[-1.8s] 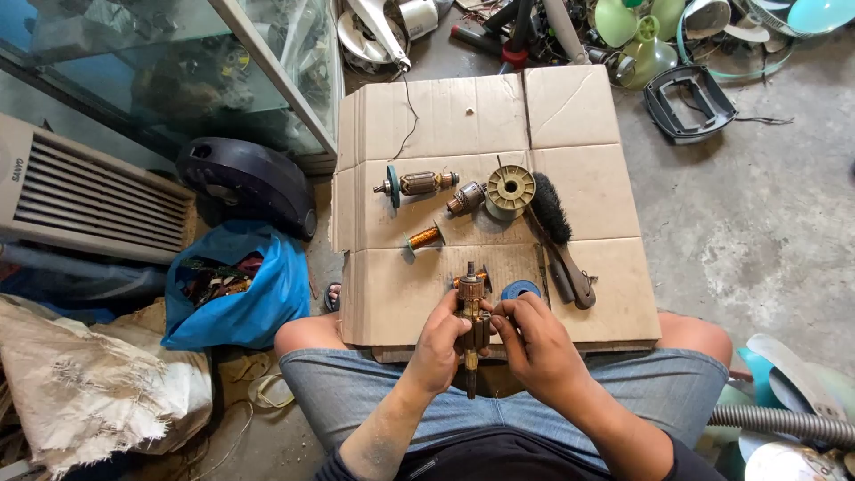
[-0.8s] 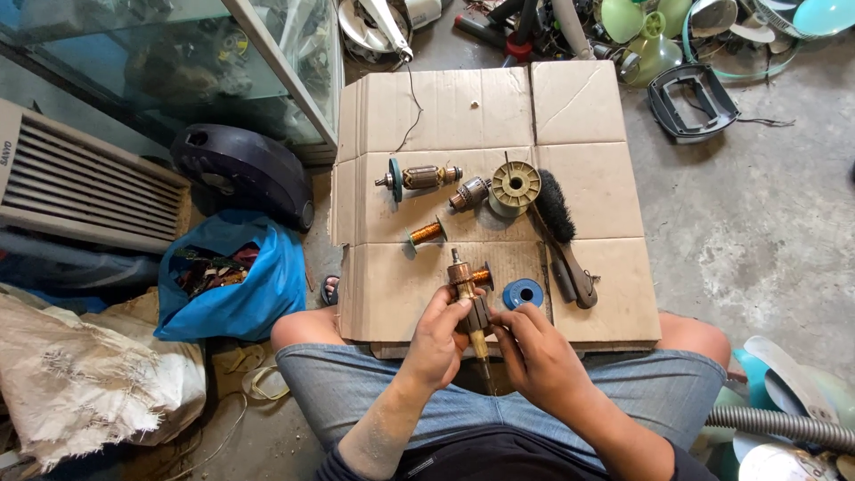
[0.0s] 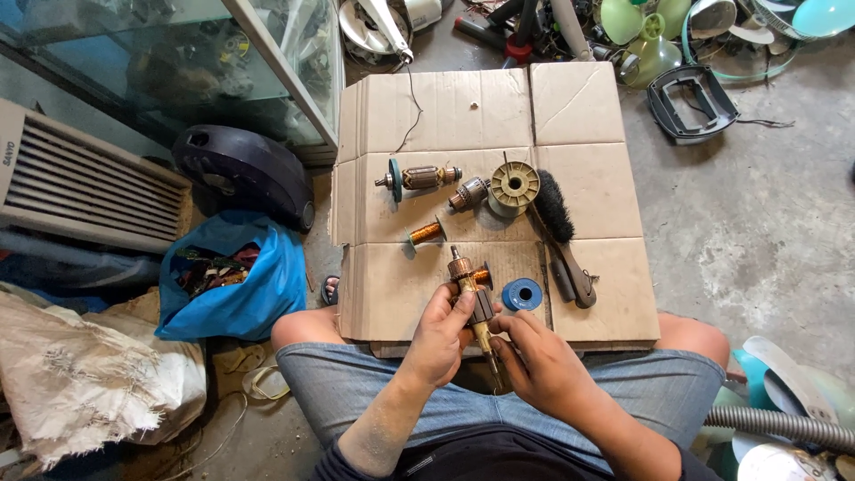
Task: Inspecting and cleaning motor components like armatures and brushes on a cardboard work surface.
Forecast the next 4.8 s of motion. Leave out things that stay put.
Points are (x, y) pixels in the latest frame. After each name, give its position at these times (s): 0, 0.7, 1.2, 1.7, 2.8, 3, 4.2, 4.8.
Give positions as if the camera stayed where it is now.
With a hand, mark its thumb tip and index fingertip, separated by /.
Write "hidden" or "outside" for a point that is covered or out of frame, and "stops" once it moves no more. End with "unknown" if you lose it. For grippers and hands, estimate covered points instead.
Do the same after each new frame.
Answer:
motor armature with copper commutator: (476, 310) (486, 312) (492, 321) (489, 323) (483, 315) (482, 314) (489, 324) (483, 323)
left hand: (467, 294)/(479, 282) (475, 298)/(488, 292) (487, 305)/(500, 298) (487, 303)/(492, 293) (474, 301)/(489, 292) (472, 299)/(485, 287) (492, 310)/(500, 297) (481, 307)/(491, 296)
right hand: (498, 345)/(490, 326) (505, 336)/(497, 324) (507, 328)/(504, 320) (503, 311)/(505, 313) (507, 328)/(501, 314) (505, 335)/(498, 311) (508, 311)/(504, 313) (507, 312)/(502, 311)

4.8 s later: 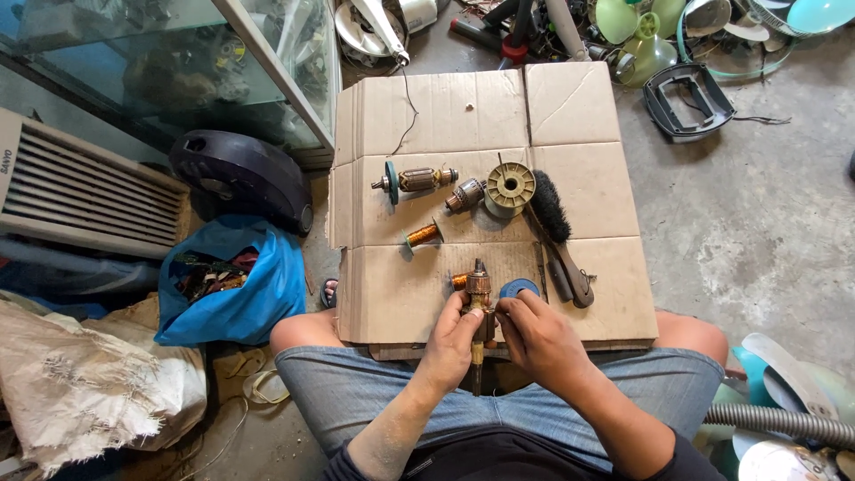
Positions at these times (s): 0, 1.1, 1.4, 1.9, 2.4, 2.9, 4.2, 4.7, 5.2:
motor armature with copper commutator: (480, 323) (474, 310) (474, 307) (485, 321) (486, 321) (476, 321) (484, 322) (482, 322) (476, 314)
left hand: (477, 308)/(487, 296) (462, 294)/(477, 288) (461, 292)/(476, 286) (483, 304)/(492, 302) (492, 320)/(488, 293) (468, 307)/(473, 287) (483, 308)/(494, 292) (478, 307)/(486, 292) (468, 295)/(477, 284)
right hand: (503, 313)/(498, 312) (504, 334)/(498, 324) (494, 341)/(487, 324) (499, 320)/(495, 321) (500, 309)/(497, 308) (498, 318)/(495, 316) (501, 310)/(497, 311) (503, 310)/(499, 308) (498, 319)/(494, 319)

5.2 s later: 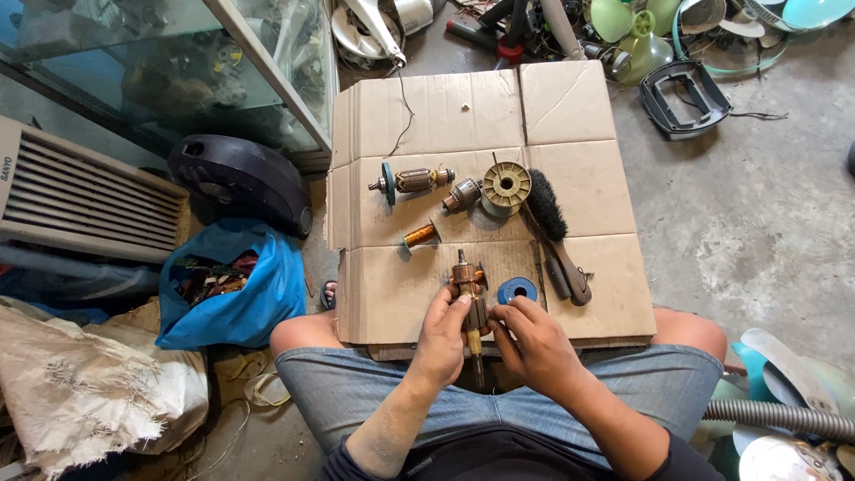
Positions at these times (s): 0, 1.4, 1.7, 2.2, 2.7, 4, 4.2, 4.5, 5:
motor armature with copper commutator: (472, 314) (482, 320) (483, 317) (476, 312) (473, 301) (480, 314) (478, 311) (474, 303) (468, 290)
left hand: (463, 296)/(473, 284) (490, 309)/(488, 288) (486, 316)/(485, 292) (464, 298)/(472, 285) (462, 286)/(472, 278) (476, 297)/(482, 286) (475, 293)/(481, 284) (464, 284)/(471, 278) (455, 276)/(463, 270)
right hand: (494, 319)/(489, 318) (493, 307)/(490, 305) (496, 303)/(496, 301) (493, 308)/(495, 308) (485, 317)/(490, 318) (496, 294)/(498, 296) (495, 297)/(496, 296) (491, 303)/(497, 306) (491, 304)/(496, 306)

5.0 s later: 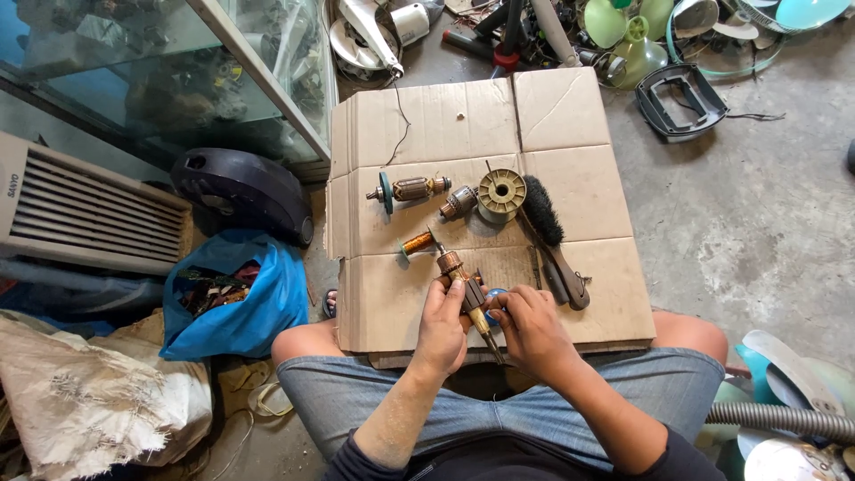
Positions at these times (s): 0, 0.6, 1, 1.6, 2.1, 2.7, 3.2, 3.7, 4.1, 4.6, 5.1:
motor armature with copper commutator: (466, 294) (465, 292) (473, 296) (483, 309) (472, 300) (465, 290) (477, 299) (477, 305) (467, 297) (468, 297) (474, 300)
left hand: (454, 280)/(462, 275) (451, 276)/(456, 273) (463, 282)/(469, 277) (491, 299)/(485, 277) (462, 285)/(468, 275) (456, 277)/(462, 271) (478, 286)/(480, 278) (477, 294)/(479, 278) (458, 282)/(463, 274) (460, 279)/(462, 272) (477, 284)/(477, 279)
right hand: (489, 307)/(494, 310) (482, 316)/(485, 313) (487, 297)/(491, 301) (489, 285)/(492, 285) (486, 292)/(489, 293) (481, 305)/(487, 307) (490, 294)/(493, 291) (491, 285)/(497, 287) (485, 300)/(491, 300) (482, 305)/(487, 306) (496, 288)/(492, 291)

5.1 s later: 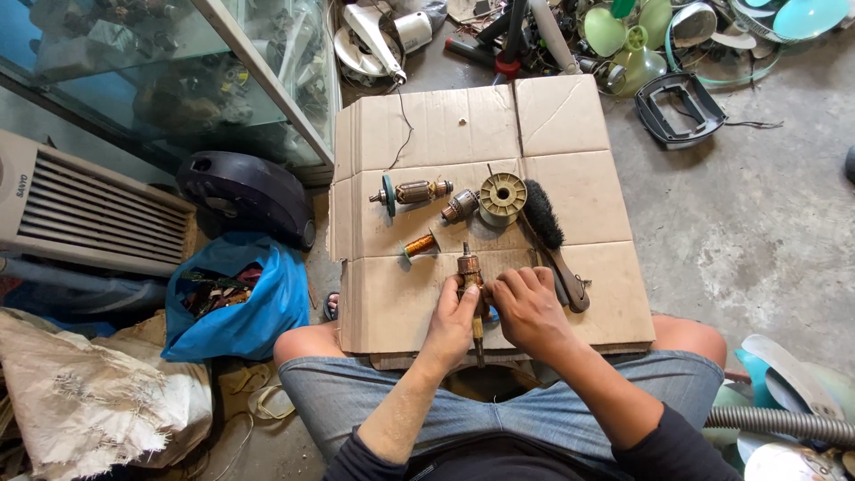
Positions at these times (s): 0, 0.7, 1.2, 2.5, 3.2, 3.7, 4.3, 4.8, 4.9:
motor armature with copper commutator: (474, 302) (474, 306) (471, 308) (475, 304) (477, 305) (458, 306) (445, 312) (434, 316) (433, 317)
left hand: (478, 287)/(478, 282) (481, 307)/(480, 291) (483, 303)/(483, 297) (482, 304)/(487, 293) (484, 304)/(488, 292) (466, 300)/(470, 287) (452, 306)/(460, 292) (438, 310)/(445, 294) (437, 310)/(443, 294)
right hand: (496, 290)/(492, 293) (494, 286)/(489, 286) (486, 296)/(489, 293) (501, 292)/(504, 293) (509, 301)/(510, 291) (499, 299)/(490, 281) (513, 311)/(514, 305) (493, 289)/(477, 284) (494, 270)/(478, 269)

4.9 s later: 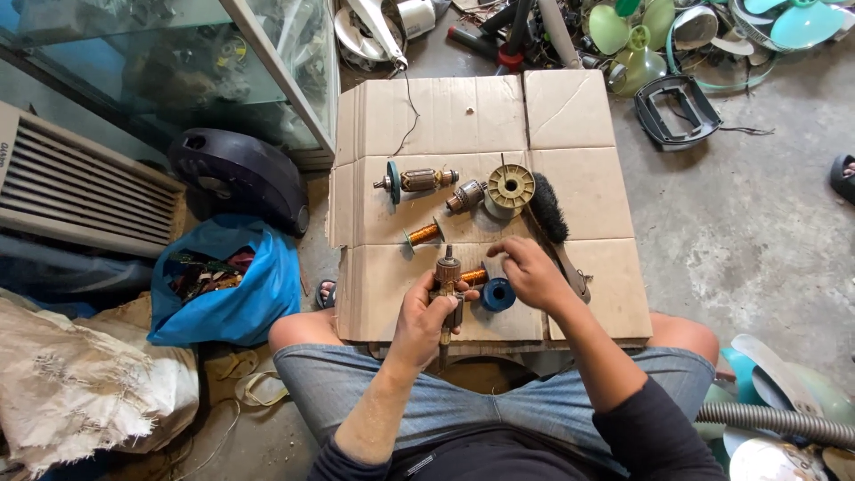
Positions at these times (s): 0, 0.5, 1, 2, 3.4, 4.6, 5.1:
motor armature with copper commutator: (448, 305) (448, 305) (451, 306) (454, 309) (444, 302) (473, 308) (458, 306)
small copper wire bobbin: (472, 277) (474, 254) (484, 239) stops
left hand: (452, 298)/(458, 282) (452, 300)/(459, 287) (455, 298)/(461, 284) (458, 303)/(465, 285) (447, 296)/(450, 278) (479, 300)/(488, 278) (460, 301)/(467, 287)
right hand: (507, 261)/(490, 259) (492, 253)/(491, 249) (489, 310)/(485, 286) (504, 261)/(505, 256) (502, 288)/(497, 301) (515, 262)/(503, 252) (493, 302)/(495, 303)

